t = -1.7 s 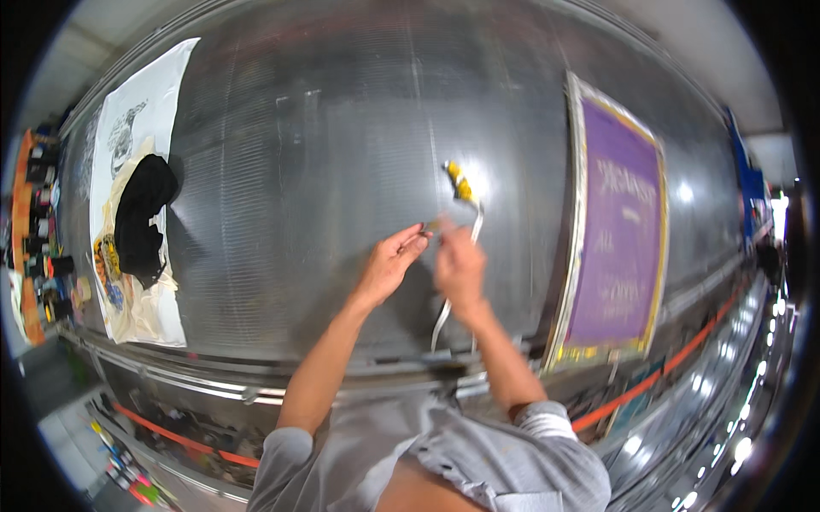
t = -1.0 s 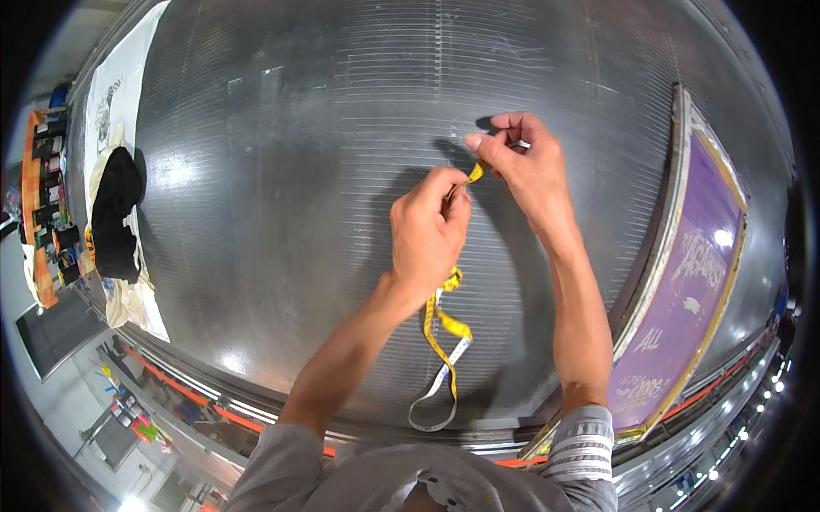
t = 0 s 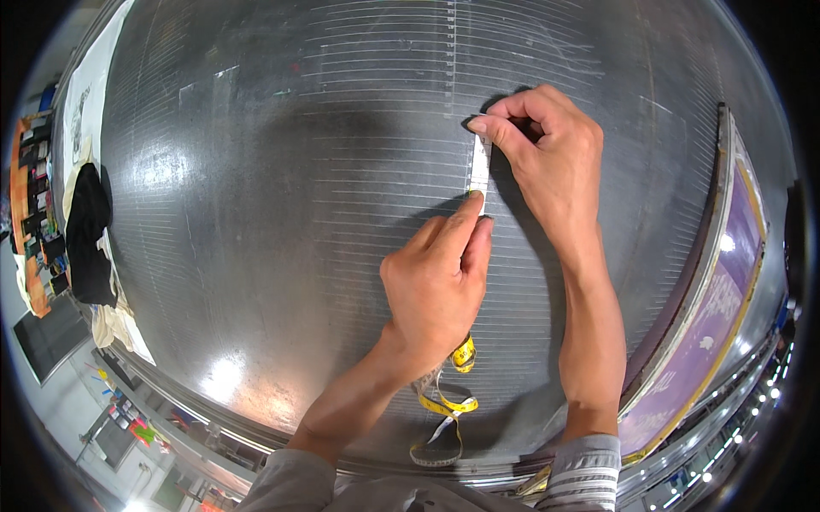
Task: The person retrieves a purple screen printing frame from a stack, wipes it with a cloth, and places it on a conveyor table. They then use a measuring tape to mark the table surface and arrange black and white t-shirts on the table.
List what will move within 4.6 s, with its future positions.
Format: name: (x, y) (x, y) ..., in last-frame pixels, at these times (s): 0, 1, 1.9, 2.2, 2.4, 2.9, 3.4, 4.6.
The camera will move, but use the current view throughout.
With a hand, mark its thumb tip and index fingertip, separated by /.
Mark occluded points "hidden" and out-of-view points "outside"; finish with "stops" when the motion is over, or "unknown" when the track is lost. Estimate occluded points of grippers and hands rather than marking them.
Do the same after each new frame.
yellow and white measuring tape: (461, 352) (460, 354) (462, 352) (463, 352) (463, 354) (470, 351) (465, 352) (463, 382)
left hand: (481, 227)/(475, 198) (481, 231)/(481, 202) (479, 242)/(482, 206) (476, 248)/(482, 211) (476, 249)/(481, 211) (473, 247)/(478, 208) (482, 257)/(494, 224) (509, 245)/(514, 231)
right hand: (483, 121)/(501, 120) (485, 120)/(502, 119) (507, 127)/(517, 129) (509, 126)/(519, 131) (510, 132)/(515, 130) (511, 130)/(512, 116) (506, 135)/(509, 120) (543, 131)/(534, 109)

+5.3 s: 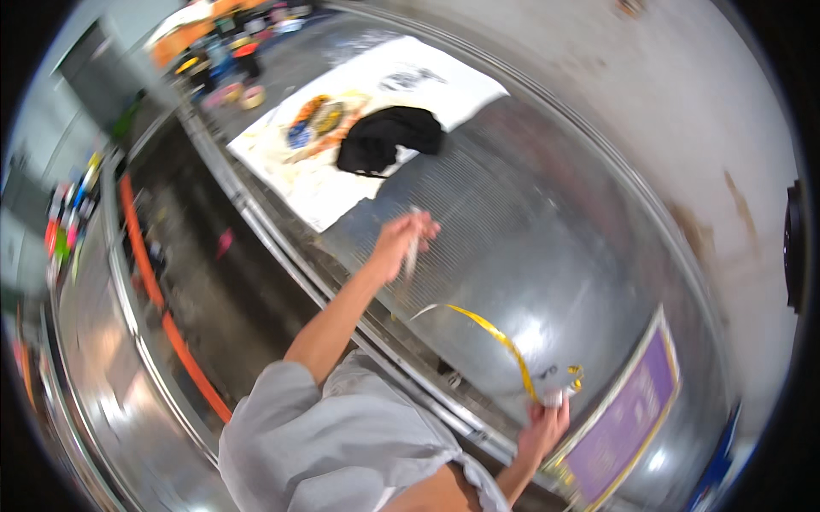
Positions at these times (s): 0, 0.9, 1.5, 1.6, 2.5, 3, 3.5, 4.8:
yellow and white measuring tape: (500, 335) hidden hidden hidden hidden hidden hidden (348, 87)
purple screen printing frame: (628, 416) (628, 416) (617, 424) (620, 421) hidden outside outside outside
left hand: (418, 221)/(426, 218) (400, 129)/(399, 124) (440, 273)/(443, 267) (434, 279)/(436, 273) (520, 320)/(522, 319) (540, 405)/(542, 404) (474, 365)/(476, 359) (468, 330)/(469, 327)
right hand: (541, 397)/(537, 391) (474, 433)/(464, 433) (566, 460)/(559, 456) (576, 450)/(572, 445) outside outside outside (402, 472)/(397, 471)

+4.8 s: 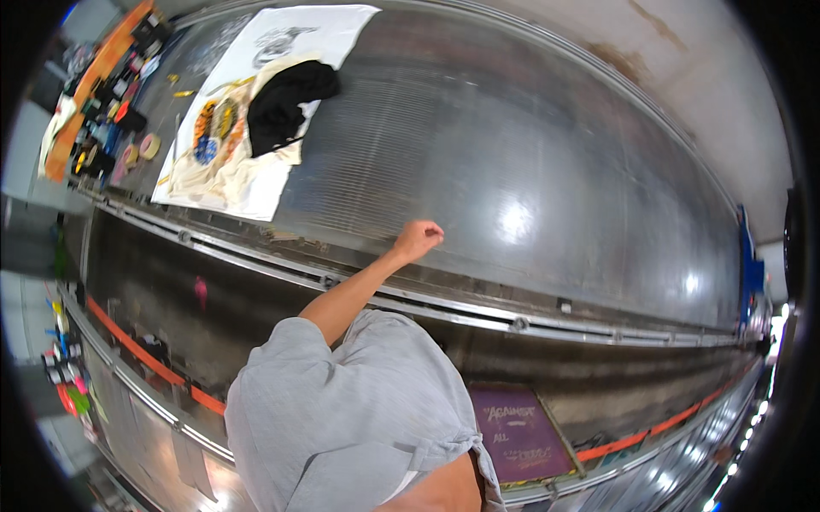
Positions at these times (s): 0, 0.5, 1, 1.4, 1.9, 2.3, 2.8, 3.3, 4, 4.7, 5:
black t-shirt panel: (286, 102) (289, 89) (474, 224) (482, 302) (493, 312) (571, 340) (559, 251) (511, 289) (537, 214) (529, 253) (533, 263)
black t-shirt panel: hidden hidden (552, 210) (498, 308) (501, 318) (592, 377) (562, 278) (511, 307) (547, 241) (526, 271) (531, 278)
left hand: (438, 234)/(438, 231) (279, 104)/(271, 96) (398, 138)/(430, 147) (444, 271)/(461, 293) (451, 317)/(463, 303) (483, 182)/(508, 179) (505, 200)/(524, 212) (480, 225)/(490, 234) (393, 325)/(423, 321) (415, 223)/(409, 213) (430, 224)/(441, 217)
right hand: (459, 399)/(455, 399) (458, 369)/(457, 369) (499, 324)/(500, 309) (515, 348)/(500, 322) (528, 358)/(525, 350) (662, 455)/(661, 435) (559, 444)/(564, 427) (538, 422)/(537, 411) (634, 404)/(628, 388) (426, 367)/(419, 368) (459, 347)/(456, 345)

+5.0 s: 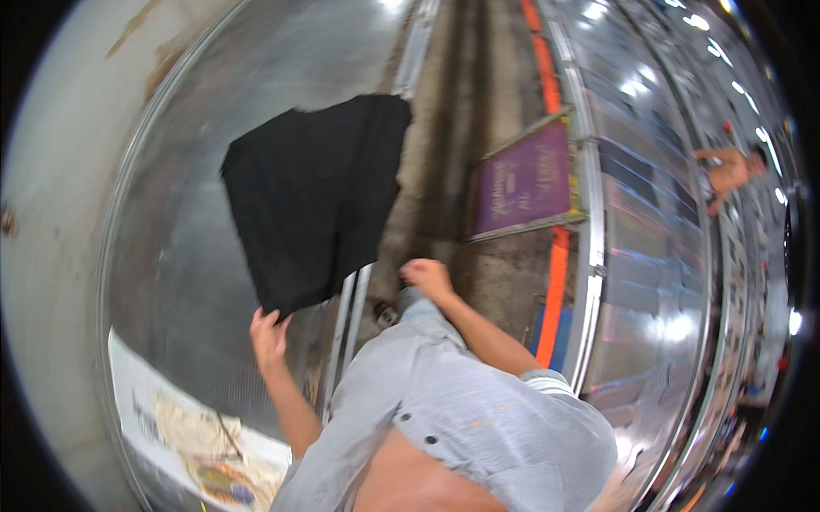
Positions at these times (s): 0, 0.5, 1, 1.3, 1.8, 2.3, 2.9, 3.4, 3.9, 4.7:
black t-shirt panel: (314, 198) (315, 174) (255, 219) (202, 209) (261, 202) stops
black t-shirt panel: (327, 202) (340, 171) (451, 166) (495, 213) (548, 89) outside (365, 17) stops
left hand: (277, 312)/(272, 299) (313, 268)/(314, 255) (110, 243)/(119, 227) (228, 82)/(227, 78) (285, 285)/(280, 289) (283, 178)/(270, 181) (341, 113)/(329, 115) (484, 211)/(488, 232) (505, 284)/(508, 302) (502, 345)/(500, 342)
right hand: (408, 268)/(407, 269) (321, 265)/(326, 261) (513, 227)/(509, 227) (508, 196)/(504, 192) (607, 18)/(606, 20) outside (393, 68)/(384, 76) (400, 133)/(402, 142) (477, 269)/(478, 267) (231, 434)/(212, 423)

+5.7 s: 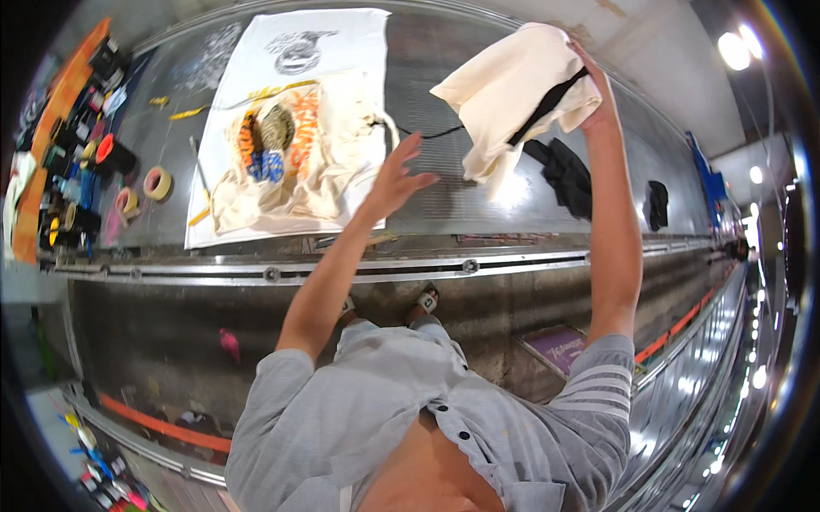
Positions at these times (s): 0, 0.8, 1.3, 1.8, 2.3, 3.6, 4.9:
cream t-shirt panel: (512, 96) (473, 11) (584, 59) (614, 42) (682, 228) (721, 244) (702, 214)
cream t-shirt panel: (519, 100) (466, 19) (570, 60) (591, 33) (670, 228) (718, 249) (701, 213)
thin black fabric strip: (538, 113) (466, 75) (547, 186) (606, 290) hidden hidden hidden
left hand: (436, 182)/(417, 135) outside (570, 3)/(578, 13) (595, 64)/(585, 63) (686, 231)/(680, 242) (716, 215)/(714, 215) (698, 236)/(696, 235)
right hand: (575, 51)/(562, 40) (560, 166)/(555, 168) (503, 172)/(494, 141) (573, 292)/(572, 295) (653, 292)/(647, 282) (722, 281)/(720, 277) (710, 242)/(708, 243)

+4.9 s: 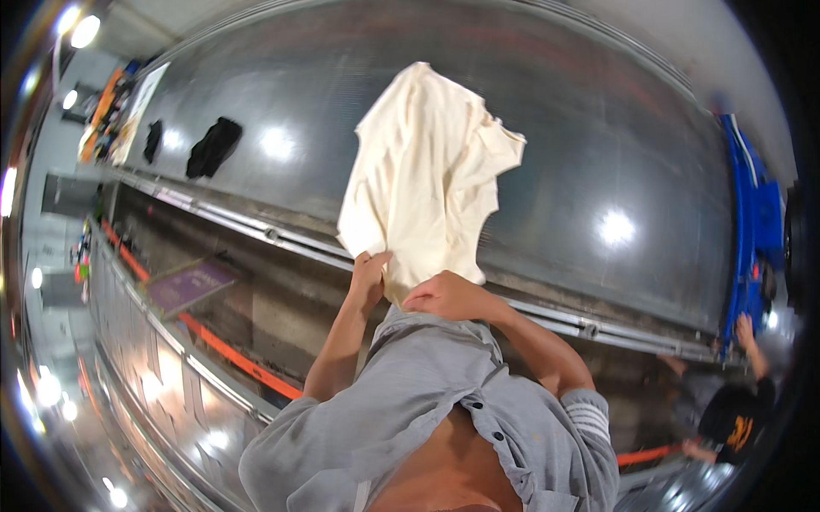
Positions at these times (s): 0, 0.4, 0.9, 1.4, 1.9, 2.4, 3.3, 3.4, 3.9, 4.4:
cream t-shirt panel: (416, 179) (447, 149) (444, 171) (452, 145) (451, 166) stops
cream t-shirt panel: (442, 179) (474, 153) (667, 248) (607, 436) (683, 441) (714, 227) (673, 258) (692, 258) (718, 301) (739, 220)
left hand: (392, 254)/(399, 250) (428, 224)/(427, 215) (322, 104)/(333, 101) (436, 87)/(431, 77) (507, 199)/(488, 180) (674, 273)/(675, 278) (643, 270)/(638, 268) (648, 265)/(646, 260) (707, 290)/(702, 277) (732, 164)/(722, 143)
right hand: (416, 297)/(416, 297) (438, 238)/(450, 232) (740, 391)/(751, 359) outside (708, 466)/(722, 456) (718, 257)/(719, 247) (699, 277)/(693, 276) (721, 278)/(714, 271) (746, 304)/(742, 294) (783, 232)/(782, 213)

